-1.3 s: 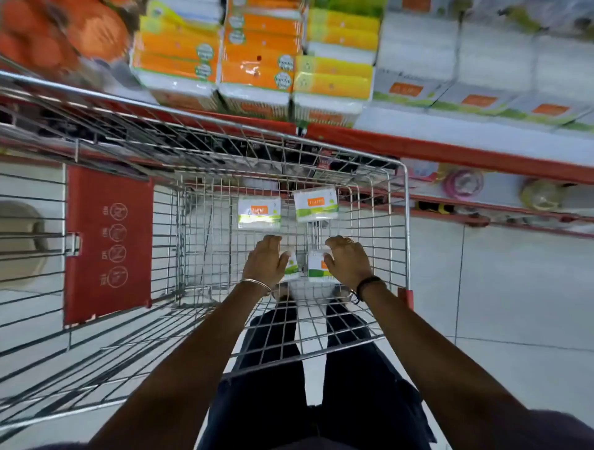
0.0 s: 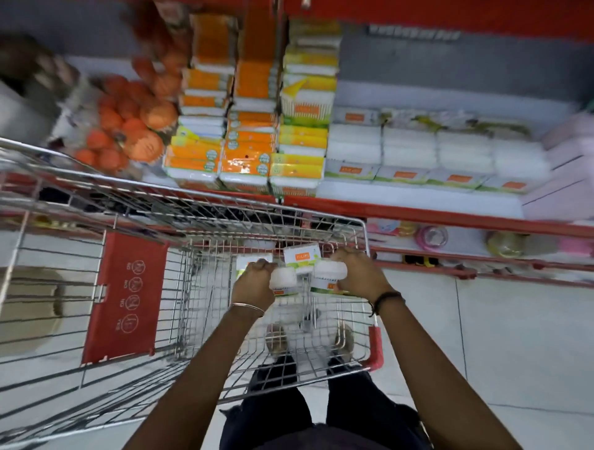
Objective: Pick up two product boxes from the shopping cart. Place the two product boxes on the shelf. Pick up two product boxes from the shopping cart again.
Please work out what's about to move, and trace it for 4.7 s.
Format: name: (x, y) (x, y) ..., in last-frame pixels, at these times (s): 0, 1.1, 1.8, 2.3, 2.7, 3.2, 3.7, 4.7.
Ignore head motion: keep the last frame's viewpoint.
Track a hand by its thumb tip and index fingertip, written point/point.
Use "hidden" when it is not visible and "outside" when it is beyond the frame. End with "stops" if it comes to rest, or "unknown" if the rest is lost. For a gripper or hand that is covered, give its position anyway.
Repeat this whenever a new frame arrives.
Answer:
white cotton swab box with orange and green label: (279, 280) (355, 186) (352, 180) stops
white cotton swab box with orange and green label: (330, 277) (398, 190) (408, 185) stops
white cotton swab box with orange and green label: (252, 263) (252, 263) (252, 263) (259, 261) (259, 267) (262, 279) (266, 277) (480, 196)
white cotton swab box with orange and green label: (303, 255) (303, 255) (303, 255) (303, 258) (303, 265) (304, 279) (307, 276) (516, 194)
left hand: (265, 290)/(275, 264) (340, 193)/(359, 163) (335, 203)/(348, 186) (254, 254)/(258, 240) (251, 276)/(250, 248) (250, 278)/(251, 260) (249, 285)/(261, 263) (471, 202)/(482, 165)
right hand: (336, 289)/(332, 260) (414, 199)/(406, 171) (395, 202)/(390, 182) (306, 255)/(304, 241) (302, 266)/(295, 244) (309, 283)/(305, 265) (303, 284)/(302, 258) (544, 208)/(550, 170)

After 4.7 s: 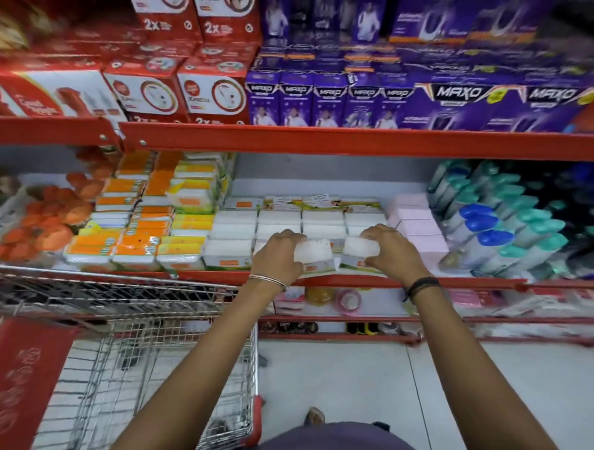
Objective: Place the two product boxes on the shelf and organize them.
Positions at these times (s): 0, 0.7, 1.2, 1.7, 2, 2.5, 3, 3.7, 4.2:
white cotton swab box with orange and green label: (264, 251) (264, 251) (264, 251) (264, 251) (264, 251) (278, 252) (278, 251) (271, 251) (277, 251)
white cotton swab box with orange and green label: (311, 257) (335, 255) (328, 253) stops
left hand: (296, 262)/(304, 234) (317, 258)/(332, 239) (325, 261)/(318, 267) (328, 247)/(320, 257) (324, 253)/(320, 263) (235, 245)/(233, 268) (233, 248)/(220, 258) (246, 225)/(242, 216) (254, 233)/(252, 214)
right hand: (363, 263)/(363, 234) (381, 258)/(369, 241) (370, 252)/(369, 264) (366, 247)/(366, 253) (363, 247)/(362, 257) (278, 251)/(282, 256) (276, 246)/(283, 257) (262, 230)/(274, 216) (270, 231)/(281, 216)

